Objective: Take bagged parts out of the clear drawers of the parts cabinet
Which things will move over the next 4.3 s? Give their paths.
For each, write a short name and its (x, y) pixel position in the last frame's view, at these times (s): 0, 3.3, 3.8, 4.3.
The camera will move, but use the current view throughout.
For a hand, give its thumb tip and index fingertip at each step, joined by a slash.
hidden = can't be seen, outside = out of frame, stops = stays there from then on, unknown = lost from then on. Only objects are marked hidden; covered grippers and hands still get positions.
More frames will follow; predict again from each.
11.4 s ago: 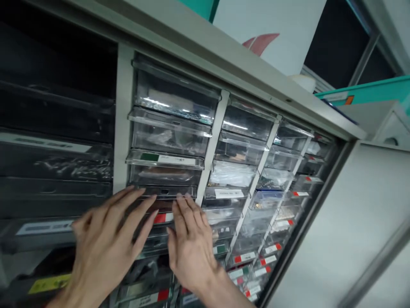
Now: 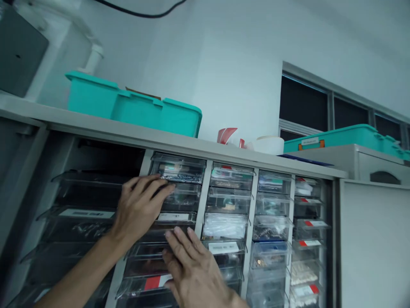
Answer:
clear unlabeled drawer: (176, 197) hidden hidden (138, 216)
right hand: (168, 281)/(162, 250) (94, 229)/(114, 200) unknown

